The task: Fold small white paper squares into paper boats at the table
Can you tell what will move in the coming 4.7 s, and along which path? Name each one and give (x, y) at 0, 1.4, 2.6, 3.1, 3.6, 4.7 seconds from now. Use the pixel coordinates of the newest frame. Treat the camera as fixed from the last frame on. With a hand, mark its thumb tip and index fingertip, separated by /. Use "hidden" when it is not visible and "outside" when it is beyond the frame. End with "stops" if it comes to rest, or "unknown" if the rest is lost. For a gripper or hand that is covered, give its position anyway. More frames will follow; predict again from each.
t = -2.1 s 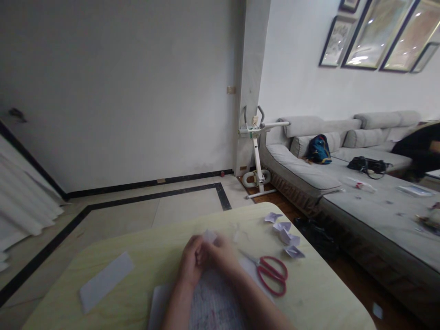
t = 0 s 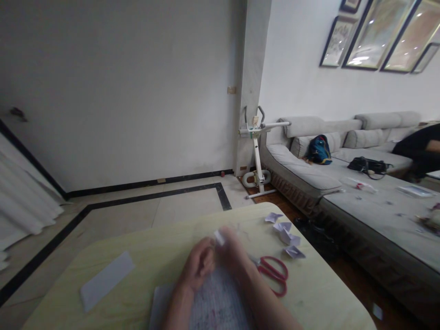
small folded white paper: (219, 237) (213, 242) (206, 236) (207, 234) (208, 232) (210, 237)
left hand: (209, 239)/(213, 249) (212, 241)/(212, 249) (203, 235)/(205, 231) (204, 235)/(205, 229) (207, 237)/(208, 228) (206, 236)/(204, 232)
right hand: (220, 229)/(220, 236) (216, 235)/(218, 243) (206, 245)/(203, 237) (208, 244)/(205, 237) (212, 235)/(210, 234) (214, 234)/(212, 235)

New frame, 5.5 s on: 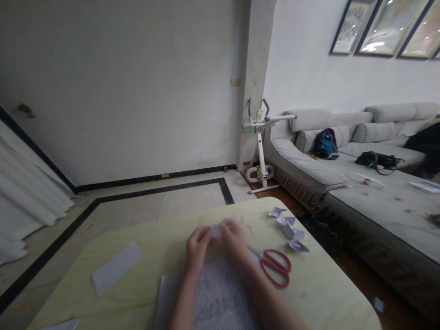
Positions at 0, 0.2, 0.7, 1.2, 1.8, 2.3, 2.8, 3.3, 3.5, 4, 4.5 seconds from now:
right hand: (222, 224)/(220, 227) (223, 223)/(221, 226) (223, 223)/(220, 226) (216, 233)/(214, 229) (216, 231)/(213, 231) (215, 231)/(214, 236) (217, 231)/(216, 236) (220, 227)/(218, 227) (218, 228)/(216, 228) (222, 223)/(220, 225) (220, 226)/(218, 229)

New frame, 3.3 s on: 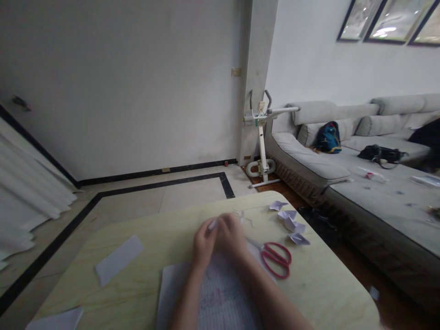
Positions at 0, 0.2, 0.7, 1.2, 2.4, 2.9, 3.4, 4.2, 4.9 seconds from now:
left hand: (218, 225)/(217, 219) (217, 225)/(213, 218) (218, 225)/(219, 222) (213, 223)/(213, 219) (207, 222)/(211, 224) (213, 223)/(215, 227) (211, 223)/(213, 223) (218, 229)/(219, 223) (216, 227)/(219, 218)

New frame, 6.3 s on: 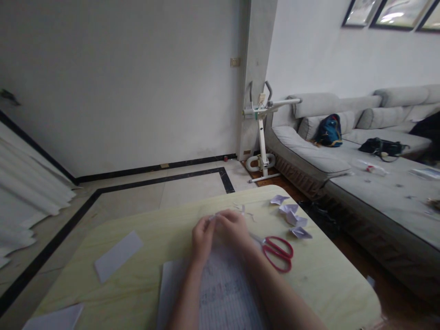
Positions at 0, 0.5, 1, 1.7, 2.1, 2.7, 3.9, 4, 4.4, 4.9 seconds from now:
small folded white paper: (213, 218) (216, 218) (218, 221) (222, 217) (221, 216) (217, 219) (217, 220) (219, 218) (221, 216) (218, 220)
left hand: (216, 219)/(217, 217) (216, 219)/(218, 216) (213, 219)/(216, 218) (220, 221)/(222, 230) (218, 221)/(221, 231) (216, 220)/(219, 223) (215, 218)/(216, 221) (216, 219)/(217, 221) (216, 220)/(217, 226) (213, 219)/(214, 222)
right hand: (218, 217)/(217, 217) (222, 216)/(222, 219) (222, 217)/(223, 220) (228, 213)/(230, 220) (224, 213)/(225, 216) (221, 216)/(220, 221) (219, 218)/(219, 223) (220, 216)/(221, 221) (218, 219)/(218, 223) (217, 222)/(218, 228)

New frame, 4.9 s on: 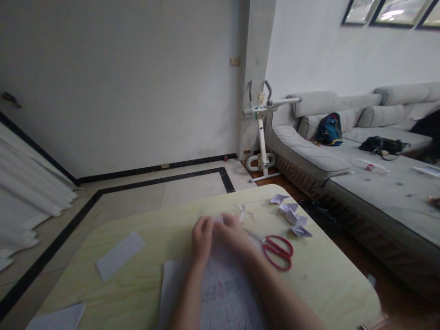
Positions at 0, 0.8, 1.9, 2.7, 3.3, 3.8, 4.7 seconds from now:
small folded white paper: (218, 219) (214, 216) (210, 218) (209, 222) (215, 221) (219, 221) (214, 215)
left hand: (212, 218)/(214, 221) (208, 217)/(210, 220) (207, 216)/(206, 215) (202, 219)/(205, 224) (212, 218)/(213, 226) (216, 220)/(217, 226) (211, 215)/(210, 215)
right hand: (216, 221)/(218, 227) (214, 220)/(215, 227) (211, 223)/(215, 228) (215, 219)/(218, 227) (218, 217)/(219, 222) (221, 215)/(223, 221) (218, 214)/(217, 217)

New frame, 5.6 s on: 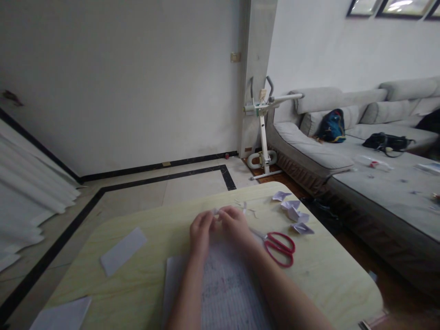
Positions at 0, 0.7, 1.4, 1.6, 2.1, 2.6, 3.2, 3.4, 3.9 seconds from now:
left hand: (212, 214)/(214, 216) (216, 215)/(218, 215) (215, 214)/(215, 213) (216, 214)/(217, 212) (221, 219)/(219, 213) (219, 220)/(219, 214) (219, 221)/(222, 213) (222, 222)/(226, 214) (219, 215)/(220, 210)
right hand: (220, 212)/(219, 216) (221, 211)/(218, 208) (219, 213)/(216, 210) (220, 212)/(216, 210) (225, 213)/(220, 212) (225, 215)/(222, 216) (226, 215)/(224, 218) (228, 215)/(228, 219) (222, 214)/(219, 211)

